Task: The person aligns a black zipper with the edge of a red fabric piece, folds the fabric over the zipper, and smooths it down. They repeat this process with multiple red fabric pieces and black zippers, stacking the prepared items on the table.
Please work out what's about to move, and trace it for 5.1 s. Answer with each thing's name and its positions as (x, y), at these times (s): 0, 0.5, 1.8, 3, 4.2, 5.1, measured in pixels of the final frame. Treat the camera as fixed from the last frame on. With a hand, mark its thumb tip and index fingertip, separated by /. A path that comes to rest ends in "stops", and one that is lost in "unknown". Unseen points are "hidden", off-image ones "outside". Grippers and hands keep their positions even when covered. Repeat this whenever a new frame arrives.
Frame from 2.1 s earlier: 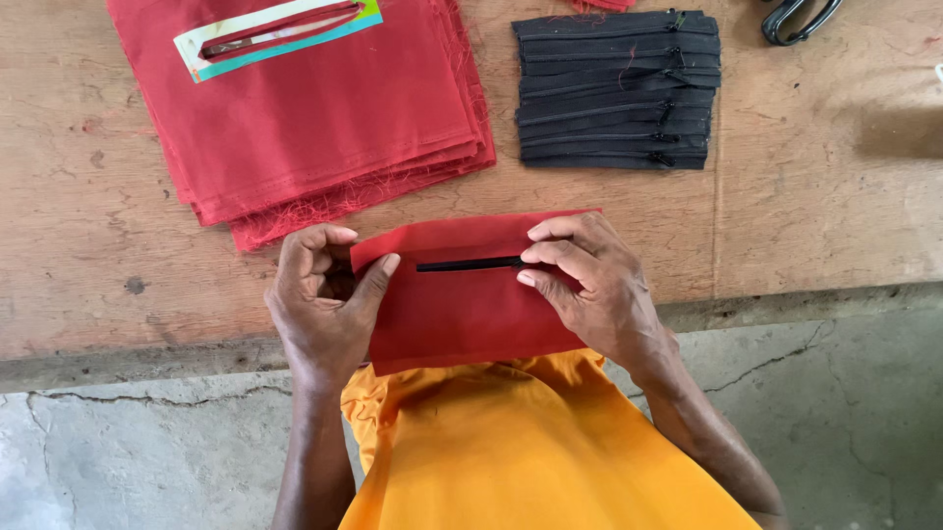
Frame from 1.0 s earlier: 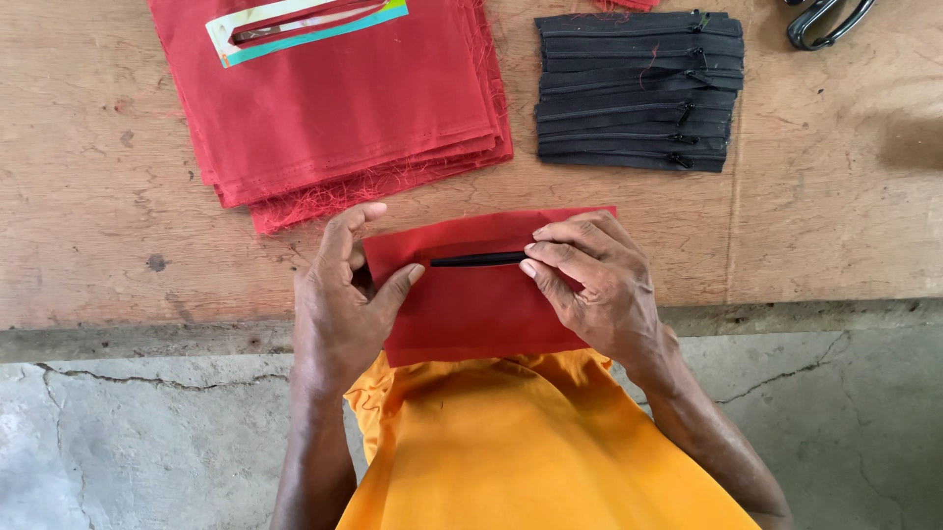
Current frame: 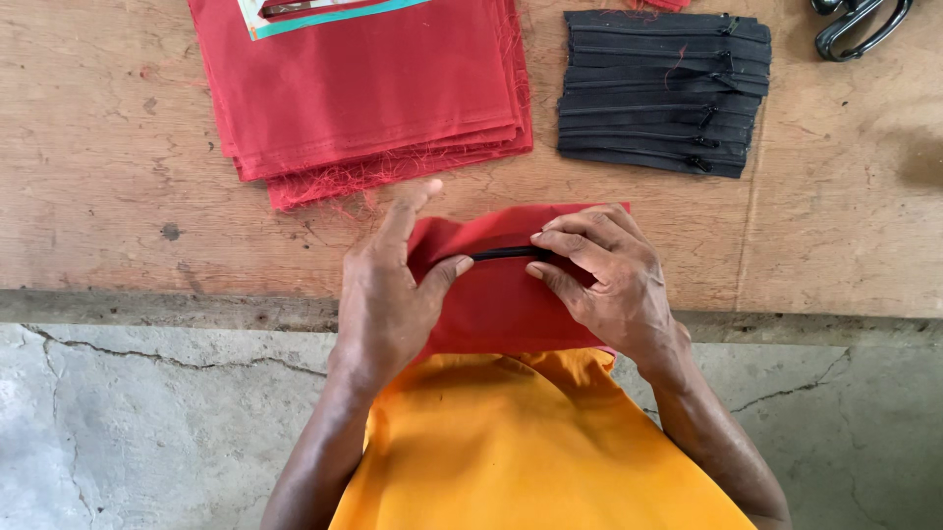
red fabric piece with black zipper: (508, 283) (507, 278) (498, 280) (495, 282) (508, 282) (583, 301)
left hand: (469, 257)/(430, 179) (452, 255)/(418, 193) (452, 261)/(420, 198) (434, 251)/(391, 197) (448, 264)/(450, 254) (505, 262)/(501, 249)
right hand: (533, 270)/(538, 240) (530, 265)/(535, 241) (471, 248)/(465, 231) (499, 261)/(497, 247) (567, 255)/(569, 237) (599, 276)/(602, 229)

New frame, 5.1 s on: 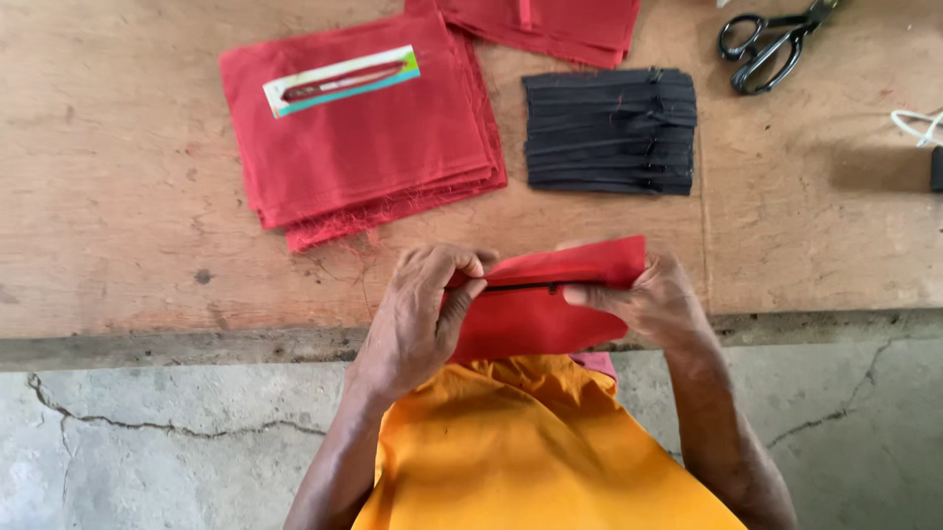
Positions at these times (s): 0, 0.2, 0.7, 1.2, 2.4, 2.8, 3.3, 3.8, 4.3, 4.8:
red fabric piece with black zipper: (539, 302) (513, 314) (545, 355) (576, 319) outside stops
black zipper: hidden hidden hidden hidden hidden hidden hidden (647, 56) (604, 82) (595, 127)
left hand: (479, 282)/(473, 269) (503, 304)/(503, 247) (554, 343)/(579, 293) (518, 309)/(528, 286) (558, 128)/(555, 70) (553, 126)/(558, 78) (562, 142)/(570, 107) (578, 130)/(556, 94) (552, 117)/(553, 94) (580, 157)/(582, 111)
right hand: (565, 295)/(565, 256) (548, 299)/(547, 278) (586, 327)/(573, 310) (658, 285)/(654, 265) outside (634, 65)/(633, 42) (610, 131)/(623, 117) (647, 78)/(655, 55) (604, 106)/(610, 75) (590, 134)/(591, 57)

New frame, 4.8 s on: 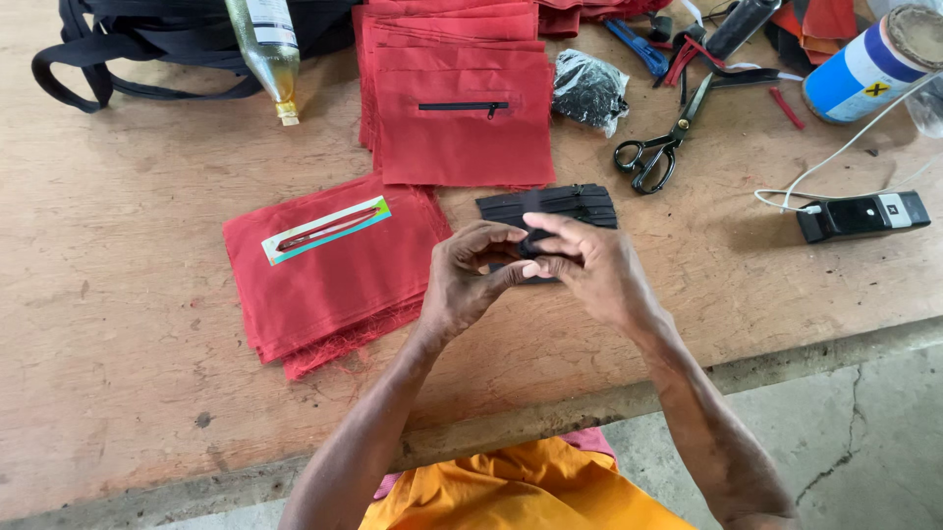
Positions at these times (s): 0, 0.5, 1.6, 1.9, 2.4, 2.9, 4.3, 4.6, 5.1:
red fabric piece with slit: (336, 265) (336, 265) (336, 265) (336, 265) (336, 265) (336, 265) (336, 265) (336, 265) (322, 251)
black zipper: (533, 247) (512, 335) (477, 357) (475, 356) (475, 354) (459, 364) stops
left hand: (530, 270)/(522, 237) (524, 353)/(511, 331) (477, 365)/(475, 347) (476, 365)/(472, 346) (466, 369)/(459, 345) (410, 278)/(395, 250) (379, 233)/(350, 199) (375, 219)/(347, 179) (368, 221)/(347, 197)
right hand: (531, 253)/(517, 203) (547, 331)/(533, 314) (520, 348)/(525, 320) (524, 347)/(526, 322) (528, 343)/(526, 322) (480, 282)/(470, 262) (393, 208)/(374, 169) (393, 204)/(374, 168) (382, 174)/(387, 165)

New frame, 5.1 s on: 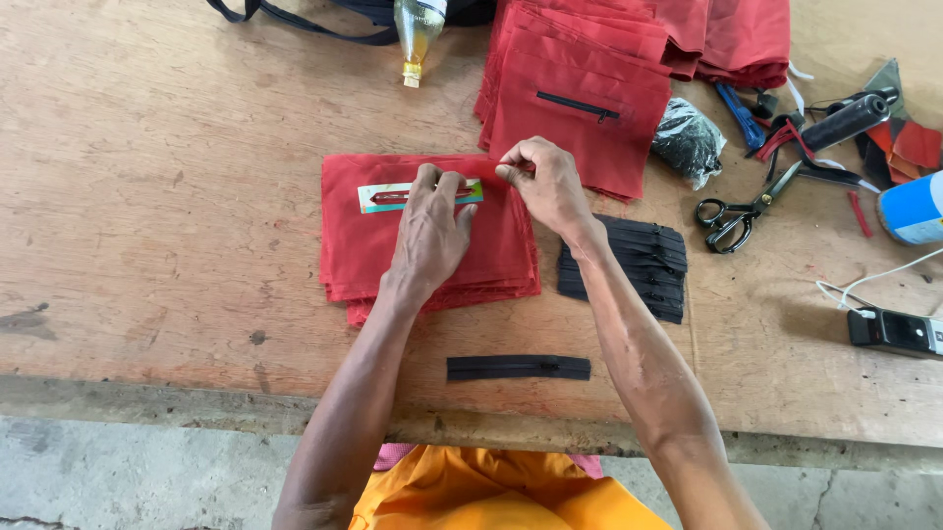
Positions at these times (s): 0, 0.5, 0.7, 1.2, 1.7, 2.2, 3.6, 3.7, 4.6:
red fabric piece with slit: (424, 222) (422, 227) (416, 228) (421, 216) (506, 232) (492, 243) (518, 290) (525, 299) (513, 413)
left hand: (473, 208)/(462, 178) (471, 201)/(456, 197) (456, 191)/(450, 194) (351, 169)/(373, 156) (411, 173)/(424, 163) (424, 185)/(415, 175) (437, 261)/(449, 260) (455, 283)/(451, 267) (438, 388)/(438, 379)
right hand: (495, 169)/(503, 161) (474, 167)/(481, 174) (490, 156)/(486, 158) (439, 238)/(430, 187) (521, 181)/(501, 129) (553, 211)/(546, 190) (588, 275)/(593, 259) (601, 289)/(606, 271) (577, 390)/(583, 379)

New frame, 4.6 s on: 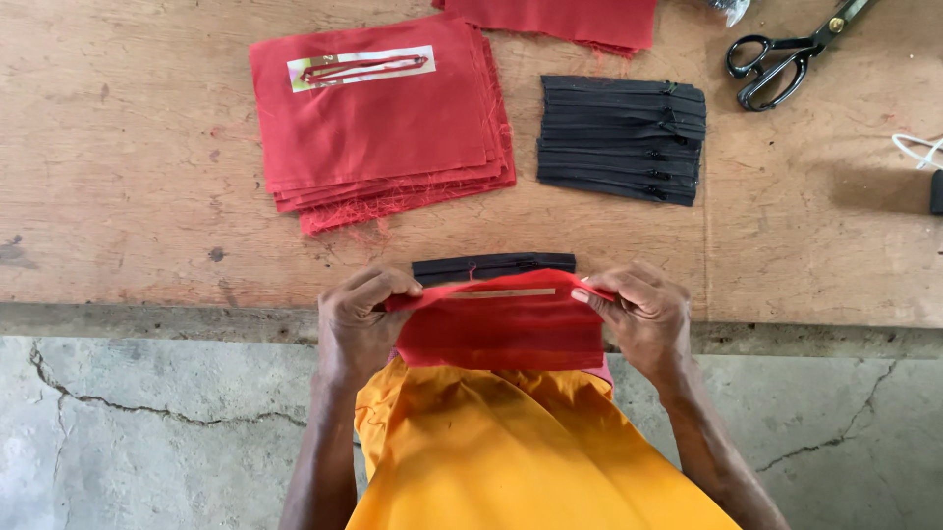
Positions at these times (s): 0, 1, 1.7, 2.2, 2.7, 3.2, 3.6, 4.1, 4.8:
left hand: (415, 297)/(410, 288) (402, 296)/(396, 289) (403, 302)/(395, 295) (407, 301)/(398, 294) (404, 302)/(396, 295) (394, 305)/(391, 295) (396, 307)/(391, 298) (398, 304)/(394, 296) (403, 302)/(397, 294)

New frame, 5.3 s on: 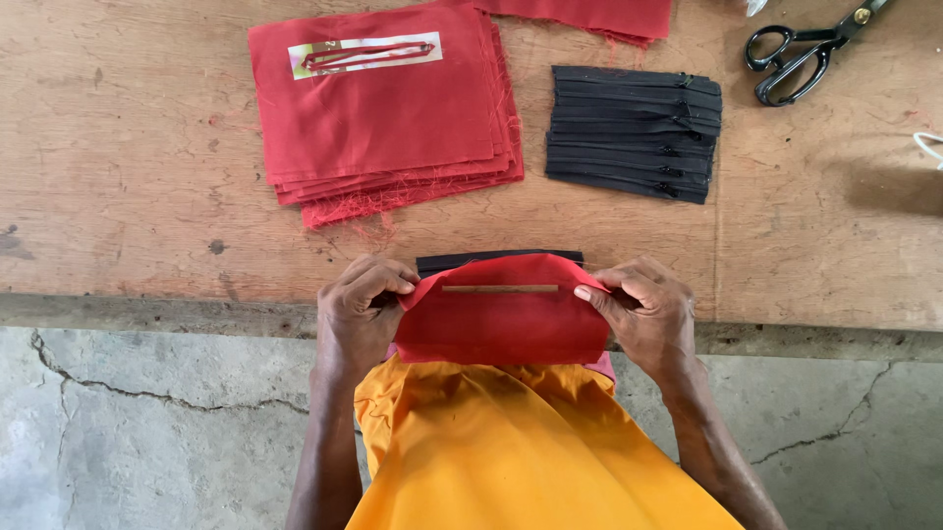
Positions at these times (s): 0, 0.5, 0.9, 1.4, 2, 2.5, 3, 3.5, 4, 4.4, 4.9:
red fabric piece with slit: (501, 311) (500, 311) (500, 312) (500, 312) (501, 302) (500, 297) stops
left hand: (413, 290)/(402, 286) (410, 291)/(401, 287) (412, 291)/(401, 287) (416, 287)/(400, 285) (417, 266)/(401, 266) (417, 261)/(400, 263) (418, 257)/(402, 258) (422, 256)/(395, 248) (422, 259)/(395, 249) (422, 258)/(395, 248) (451, 264)/(433, 257)
right hand: (579, 293)/(592, 282) (580, 293)/(590, 283) (580, 293)/(593, 281) (580, 292)/(594, 282) (584, 273)/(595, 262) (579, 268)/(598, 263) (579, 270)/(597, 260) (578, 271)/(598, 265) (597, 264)/(626, 247) (568, 274)/(567, 262) (561, 274)/(562, 259)

